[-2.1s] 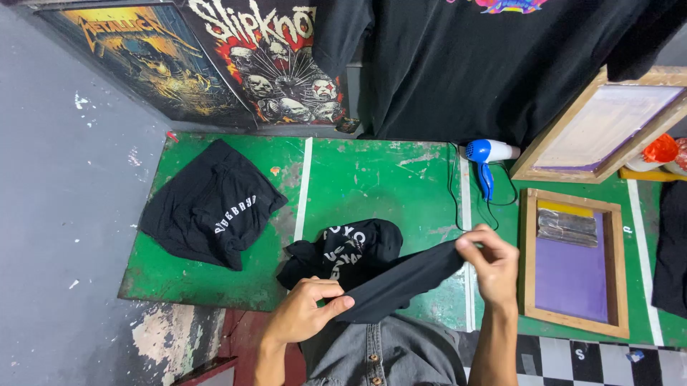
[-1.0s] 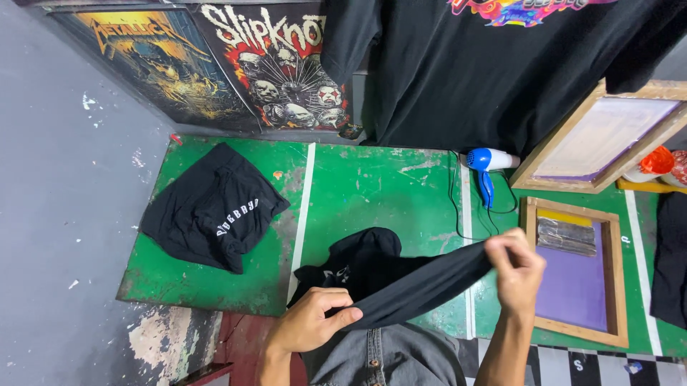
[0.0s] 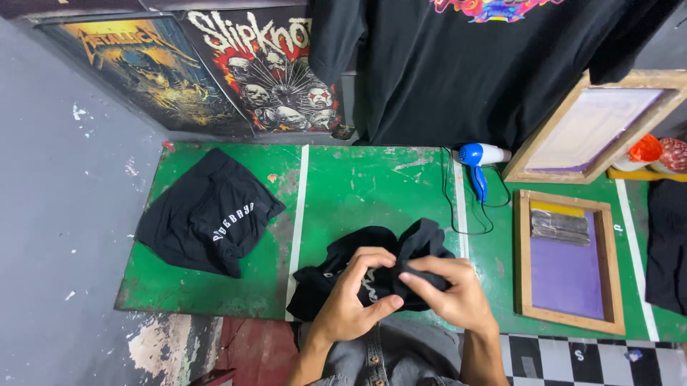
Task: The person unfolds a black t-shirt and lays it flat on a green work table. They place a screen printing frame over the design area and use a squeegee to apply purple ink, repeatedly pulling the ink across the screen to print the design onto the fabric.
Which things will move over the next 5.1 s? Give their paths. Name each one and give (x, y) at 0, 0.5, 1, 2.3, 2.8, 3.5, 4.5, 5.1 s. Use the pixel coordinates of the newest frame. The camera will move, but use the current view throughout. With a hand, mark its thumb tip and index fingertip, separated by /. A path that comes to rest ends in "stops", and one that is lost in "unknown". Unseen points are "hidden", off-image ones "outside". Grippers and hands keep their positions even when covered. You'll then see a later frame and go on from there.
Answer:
black t-shirt with white SUROBOYO VS KOEN KABEH print: (381, 268) (374, 277) (360, 275) (433, 194) (438, 208) (389, 224) (327, 236) (327, 237)
left hand: (400, 298)/(392, 266) (382, 300)/(378, 294) (322, 248)/(317, 246) (331, 208)/(330, 209) (331, 215)/(329, 204) (264, 235)/(260, 229) (391, 266)/(390, 263) (371, 265)/(369, 267)
right hand: (402, 278)/(406, 273) (429, 261)/(431, 259) (433, 263)/(419, 228) (666, 151)/(658, 123) (631, 129)/(640, 115) (510, 195)/(513, 184) (390, 257)/(385, 256) (404, 252)/(402, 243)

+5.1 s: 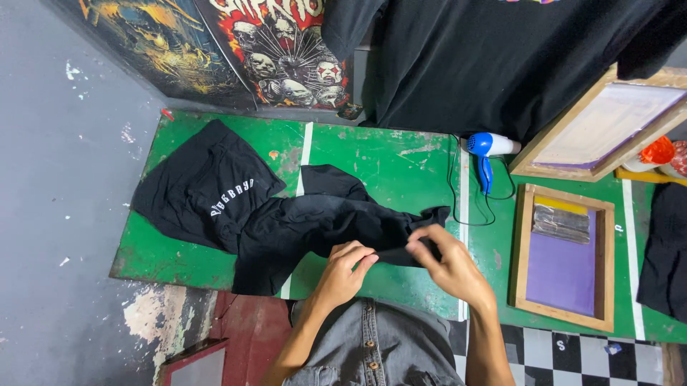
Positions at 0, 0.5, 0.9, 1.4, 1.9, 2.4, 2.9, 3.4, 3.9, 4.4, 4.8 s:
black t-shirt with white SUROBOYO VS KOEN KABEH print: (333, 225) (339, 226) (344, 225) (359, 222) (361, 227) (366, 229) (363, 225) (370, 222) (373, 232) (365, 224) (359, 227)
left hand: (376, 256)/(373, 258) (372, 253)/(370, 254) (383, 259)/(381, 259) (373, 255)/(372, 258) (350, 259)/(347, 250) (364, 260)/(372, 257) (380, 263)/(386, 249) (394, 272)/(390, 246) (372, 266)/(375, 259) (357, 251)/(356, 252) (321, 231)/(326, 217)
right hand: (411, 246)/(410, 237) (421, 250)/(420, 250) (386, 267)/(380, 252) (383, 272)/(380, 237) (385, 249)/(383, 252) (395, 246)/(389, 242) (372, 261)/(371, 257) (389, 253)/(385, 250) (401, 240)/(402, 239) (382, 264)/(381, 227) (388, 236)/(385, 235)

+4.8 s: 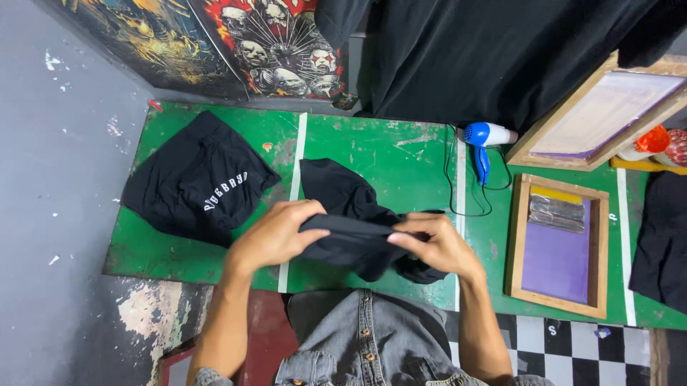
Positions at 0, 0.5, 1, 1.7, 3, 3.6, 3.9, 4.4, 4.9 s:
black t-shirt with white SUROBOYO VS KOEN KABEH print: (360, 231) (365, 220) (374, 228) (372, 220) (373, 221) (379, 236) (390, 239) (381, 235) (383, 235)
left hand: (321, 236)/(325, 221) (378, 247)/(395, 212) (344, 256)/(337, 239) (384, 254)/(381, 245) (396, 250)/(406, 245) (361, 217)/(366, 194) (384, 261)/(411, 266) (360, 241)/(348, 196) (372, 257)/(380, 236)
right hand: (389, 238)/(386, 238) (382, 245)/(376, 235) (408, 243)/(399, 235) (393, 249)/(388, 243) (404, 230)/(428, 206) (402, 272)/(409, 282) (433, 213)/(425, 215) (409, 243)/(401, 238) (422, 235)/(406, 232)

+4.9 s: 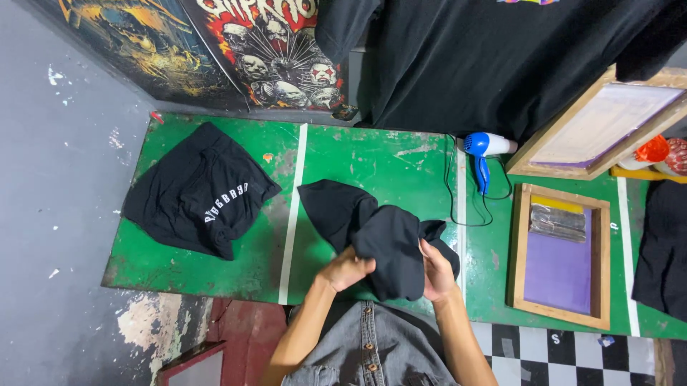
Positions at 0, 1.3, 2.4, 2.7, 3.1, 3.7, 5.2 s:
black t-shirt with white SUROBOYO VS KOEN KABEH print: (384, 241) (374, 226) (382, 237) (396, 256) (397, 258) (387, 288) outside
left hand: (373, 263)/(381, 242) (401, 267)/(405, 239) (398, 257)/(395, 258) (376, 259)/(375, 258) (354, 255)/(354, 240) (351, 294)/(360, 274) (278, 382)/(283, 370)
right hand: (424, 242)/(407, 239) (403, 270)/(417, 223) (402, 271)/(396, 250) (435, 250)/(432, 247) (450, 256)/(445, 243) (416, 289)/(420, 279) outside

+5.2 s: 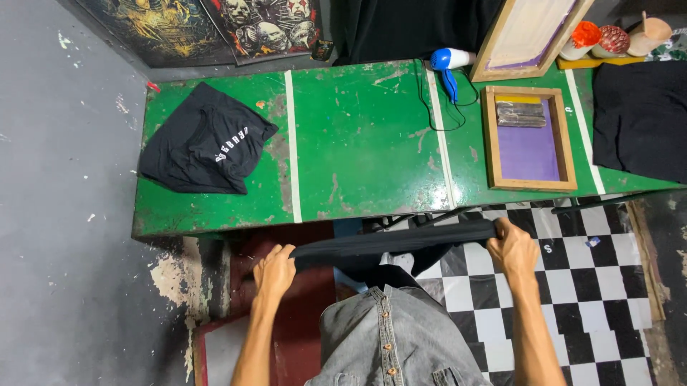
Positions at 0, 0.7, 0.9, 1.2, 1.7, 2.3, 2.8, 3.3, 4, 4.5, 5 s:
black t-shirt with white SUROBOYO VS KOEN KABEH print: (392, 249) (387, 242) (373, 174) (361, 120) (356, 136) (355, 134) (357, 127) (362, 134) (365, 121) (358, 111) (361, 130)
left hand: (292, 260)/(294, 252) (280, 252)/(260, 242) (271, 159)/(236, 142) (311, 90)/(284, 79) (323, 139)/(307, 128) (303, 183)/(294, 187) (312, 188)/(312, 193) (302, 184)/(294, 183) (329, 95)/(318, 83) (316, 111)/(308, 94) (303, 194)/(303, 196)
right hand: (495, 243)/(497, 237) (489, 214)/(505, 197) (487, 121)/(511, 107) (402, 78)/(430, 53) (375, 127)/(389, 115) (308, 75)/(313, 67) (323, 58)/(324, 60) (324, 57)/(330, 56) (368, 89)/(381, 74) (369, 97)/(378, 81) (421, 169)/(437, 165)

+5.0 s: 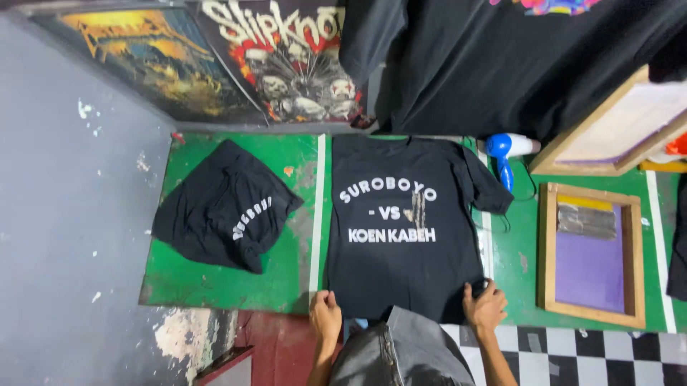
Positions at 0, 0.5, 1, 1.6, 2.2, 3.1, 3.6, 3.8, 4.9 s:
black t-shirt with white SUROBOYO VS KOEN KABEH print: (403, 223) (406, 228) (402, 232) (392, 225) (389, 216) (408, 236) (418, 234) (415, 234) (412, 227)
left hand: (331, 294)/(330, 294) (336, 291)/(329, 292) (335, 271)/(331, 272) (320, 241)/(320, 244) (343, 229)/(331, 214) (358, 310)/(348, 287) (380, 311)/(370, 292) (393, 302)/(384, 284) (452, 158)/(451, 150)
right hand: (467, 284)/(487, 281) (479, 290)/(489, 288) (415, 249)/(424, 243) (329, 182)/(329, 166) (328, 176)/(328, 157) (442, 291)/(462, 273) (461, 308)/(469, 313) (454, 310)/(464, 311) (464, 318)/(474, 313)

